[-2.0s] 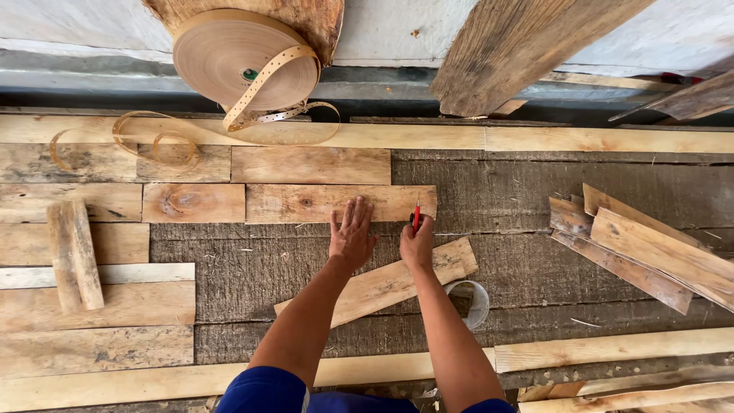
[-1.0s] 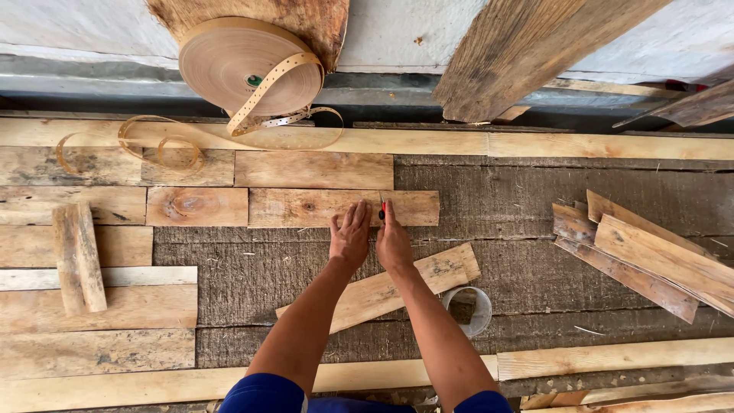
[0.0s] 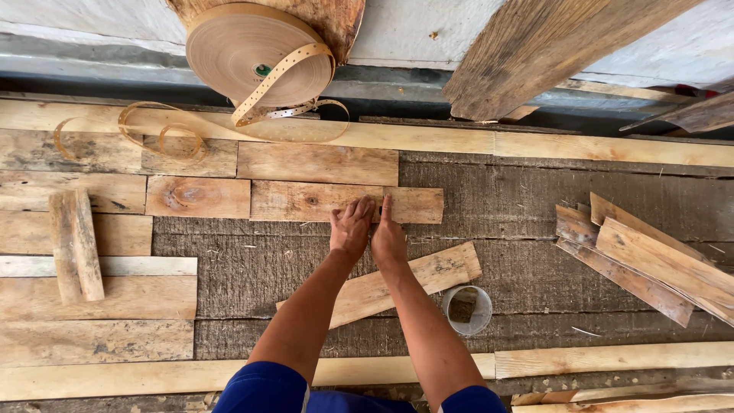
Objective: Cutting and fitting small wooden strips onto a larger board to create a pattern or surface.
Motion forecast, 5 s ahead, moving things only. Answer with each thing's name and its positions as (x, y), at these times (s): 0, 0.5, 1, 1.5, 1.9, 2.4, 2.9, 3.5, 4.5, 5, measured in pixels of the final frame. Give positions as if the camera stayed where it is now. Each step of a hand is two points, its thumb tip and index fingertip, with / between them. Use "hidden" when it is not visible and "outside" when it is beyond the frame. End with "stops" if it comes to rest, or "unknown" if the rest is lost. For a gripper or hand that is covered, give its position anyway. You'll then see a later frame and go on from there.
red utility knife: (382, 210) (383, 211) (382, 215) (381, 220) (382, 232) (384, 250) (384, 208) (384, 207) (382, 217) (382, 239)
right hand: (383, 224)/(394, 193) (382, 223)/(394, 193) (381, 228)/(395, 199) (381, 234)/(394, 203) (380, 247)/(394, 215) (381, 264)/(395, 237) (382, 225)/(396, 194) (382, 220)/(397, 192) (379, 231)/(394, 202) (379, 255)/(392, 224)

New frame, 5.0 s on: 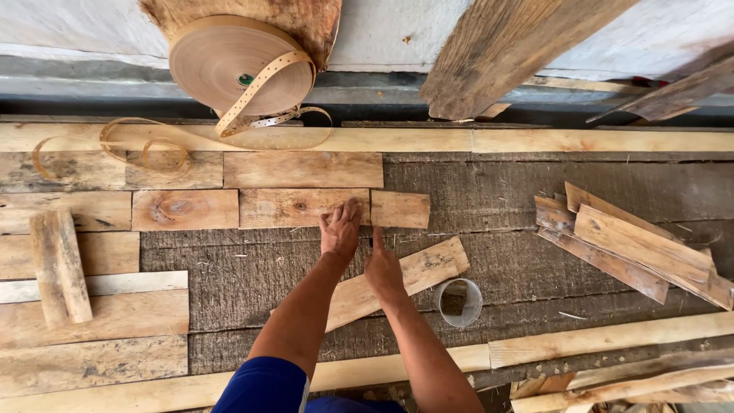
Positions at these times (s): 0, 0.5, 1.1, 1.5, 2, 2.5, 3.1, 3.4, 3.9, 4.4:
red utility knife: (372, 241) (374, 243) (379, 242) (376, 243) (374, 244) (376, 252) (433, 219) (435, 221) (413, 231) (396, 251)
left hand: (345, 231)/(360, 202) (361, 229)/(360, 202) (360, 225)/(362, 204) (357, 226)/(361, 205) (366, 224)/(362, 205) (363, 226)/(362, 205) (356, 228)/(356, 200) (357, 232)/(354, 207) (317, 260)/(307, 239) (316, 280)/(307, 259)
right hand: (370, 258)/(381, 226) (372, 260)/(383, 231) (380, 257)/(389, 232) (378, 257)/(388, 232) (374, 261)/(385, 232) (377, 264)/(385, 240) (418, 225)/(429, 226) (420, 226)/(430, 226) (400, 238)/(408, 240) (386, 262)/(392, 264)

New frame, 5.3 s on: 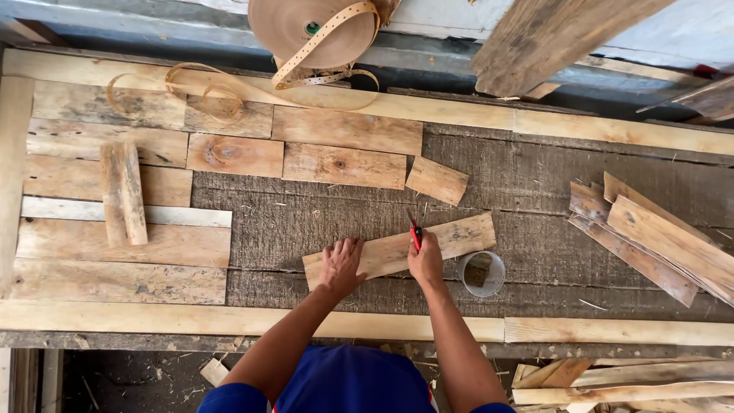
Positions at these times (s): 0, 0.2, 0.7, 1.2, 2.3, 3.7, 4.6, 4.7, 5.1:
red utility knife: (415, 234) (416, 241) (393, 248) (365, 240) (322, 223) (349, 209) (278, 172) (278, 174) (283, 176)
long pale wooden strip: (399, 251) (399, 254) (370, 254) (341, 252) (300, 229) (328, 221) (280, 196) stops
left hand: (366, 277)/(359, 237) (361, 270)/(362, 240) (336, 240)/(344, 235) (308, 237)/(315, 225) (284, 222)/(280, 199) (291, 221)/(285, 226) (254, 229)/(237, 201) stops
right hand: (413, 241)/(413, 237) (416, 248)/(417, 236) (384, 269)/(399, 231) (360, 273)/(372, 228) (319, 259)/(331, 200) (344, 214)/(349, 211) (290, 182)/(284, 174) (291, 183)/(284, 177) (299, 184)/(289, 178)

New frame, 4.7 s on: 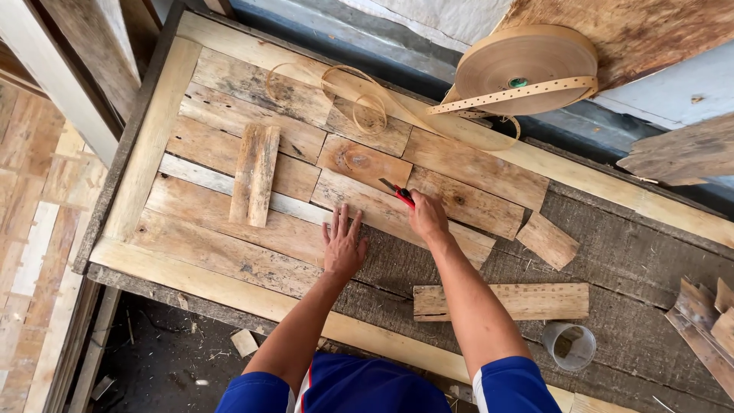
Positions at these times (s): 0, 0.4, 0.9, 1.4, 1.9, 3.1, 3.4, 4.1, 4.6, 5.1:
red utility knife: (403, 194) (403, 196) (406, 195) (407, 196) (408, 197) (436, 228) (468, 245) stops
right hand: (413, 207)/(407, 198) (416, 208)/(408, 199) (413, 207)/(407, 200) (410, 206)/(406, 200) (408, 206)/(408, 203) (437, 234)/(439, 224) (465, 251)/(475, 236) stops

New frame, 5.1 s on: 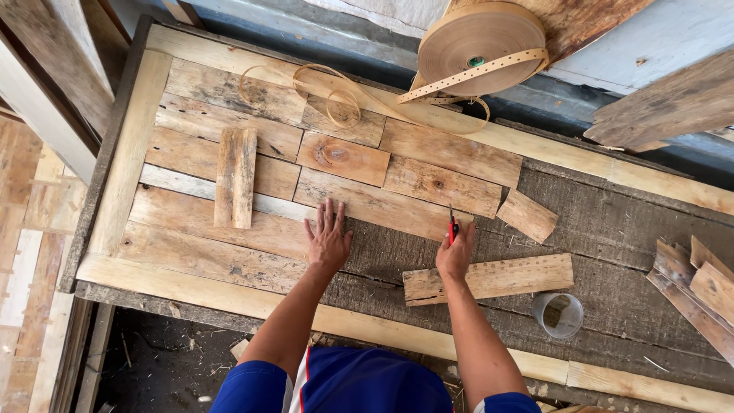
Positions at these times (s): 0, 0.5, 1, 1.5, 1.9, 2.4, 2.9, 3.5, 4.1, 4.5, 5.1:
red utility knife: (453, 227) (452, 228) (451, 230) (451, 231) (450, 230) (450, 230) (450, 230) (404, 202) stops
left hand: (351, 231)/(341, 201) (350, 231)/(340, 202) (351, 232)/(340, 202) (351, 231)/(341, 202) (351, 232)/(341, 202) (351, 232)/(341, 202) (351, 232)/(338, 203) (369, 206)/(360, 178) stops
right hand: (449, 233)/(458, 219) (449, 233)/(458, 219) (448, 234)/(456, 219) (449, 236)/(456, 220) (446, 236)/(455, 219) (459, 228)/(465, 220) (453, 230)/(463, 217) (400, 210)/(404, 194) (399, 217)/(407, 197) (410, 218)/(406, 197) (412, 214)/(407, 196)

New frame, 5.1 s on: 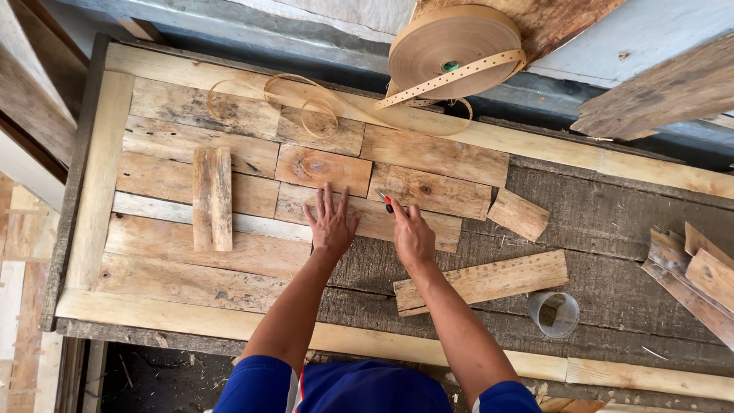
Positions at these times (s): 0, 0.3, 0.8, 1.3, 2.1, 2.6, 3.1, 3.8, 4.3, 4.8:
red utility knife: (389, 204) (385, 197) (381, 194) (384, 196) (392, 198) (394, 199) (397, 225) (392, 220) (393, 220) (399, 214)
left hand: (359, 214)/(345, 186) (358, 215)/(344, 185) (358, 214)/(343, 186) (358, 213)/(343, 185) (358, 214)/(343, 186) (359, 214)/(344, 186) (374, 236)/(343, 185) (374, 237)/(343, 185) unknown
right hand: (401, 221)/(395, 202) (388, 213)/(392, 189) (384, 211)/(389, 187) (387, 213)/(393, 190) (395, 215)/(401, 193) (395, 215)/(402, 192) (400, 242)/(404, 219) (396, 236)/(399, 213) (396, 236)/(401, 214) (400, 231)/(407, 209)

